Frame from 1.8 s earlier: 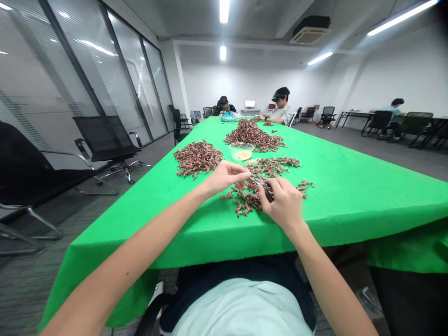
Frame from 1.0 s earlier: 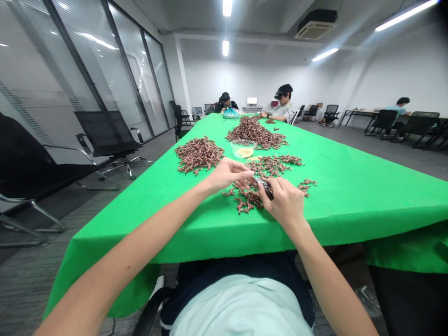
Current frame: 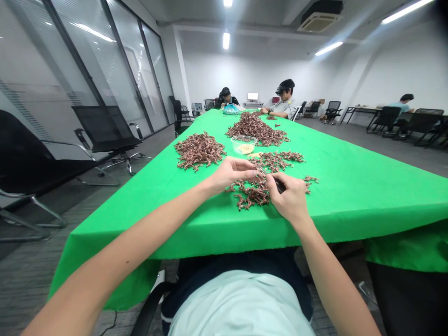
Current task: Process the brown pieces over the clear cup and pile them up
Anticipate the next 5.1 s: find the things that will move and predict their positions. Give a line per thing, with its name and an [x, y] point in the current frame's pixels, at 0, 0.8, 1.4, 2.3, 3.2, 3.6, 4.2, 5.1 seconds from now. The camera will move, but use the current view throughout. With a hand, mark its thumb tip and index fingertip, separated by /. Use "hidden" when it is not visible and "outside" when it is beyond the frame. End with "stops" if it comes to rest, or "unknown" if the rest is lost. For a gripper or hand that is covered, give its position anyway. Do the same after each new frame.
black-handled cutting pliers: [279, 185] [277, 185] [276, 184] [259, 178] [254, 183] stops
small brown piece: [262, 173] [261, 171] [261, 172] [238, 175] [236, 181] [236, 180] [237, 178] [235, 176]
left hand: [259, 175]/[259, 172] [259, 173]/[258, 171] [260, 175]/[259, 172] [235, 174]/[237, 175] [236, 179]/[237, 181] [236, 180]/[237, 182] [234, 182]/[237, 178] [235, 178]/[238, 180]
right hand: [268, 178]/[266, 184] [266, 179]/[265, 183] [266, 179]/[266, 183] [252, 178]/[257, 178] [246, 182]/[252, 179] [246, 183]/[254, 182] [242, 178]/[255, 192] [248, 184]/[251, 178]

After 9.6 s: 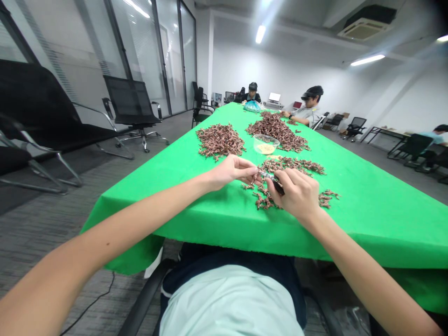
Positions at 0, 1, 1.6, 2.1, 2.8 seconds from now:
black-handled cutting pliers: [276, 183] [286, 184] [291, 181] [307, 179] [352, 184]
left hand: [262, 172]/[261, 178] [263, 180]/[261, 174] [234, 147]/[231, 144] [236, 127]/[232, 128] [302, 213]/[297, 181]
right hand: [269, 182]/[274, 181] [273, 179]/[274, 184] [288, 178]/[285, 188] [308, 177]/[299, 185] [368, 176]/[346, 179]

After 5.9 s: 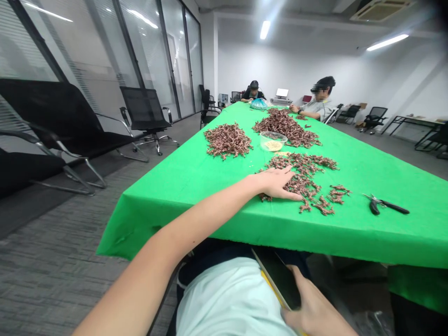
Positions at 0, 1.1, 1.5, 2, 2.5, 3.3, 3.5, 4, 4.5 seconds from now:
smartphone with yellow attachment: [279, 280] [275, 284] [281, 276] [289, 286] stops
right hand: [293, 312]/[286, 266] [274, 263]/[267, 254] [283, 275]/[274, 248] [288, 280]/[277, 260] [304, 310]/[279, 256] [289, 276]/[278, 258] [278, 266]/[278, 266] [275, 268]/[279, 269] [279, 259]/[280, 271]

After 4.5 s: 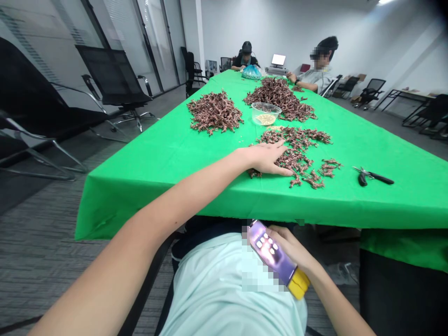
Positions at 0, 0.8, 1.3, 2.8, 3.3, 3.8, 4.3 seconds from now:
right hand: [266, 232]/[267, 242] [271, 234]/[266, 227] [270, 250]/[265, 228] [269, 233]/[264, 229] [268, 236]/[264, 229] [274, 255]/[264, 229] [278, 270]/[264, 225]

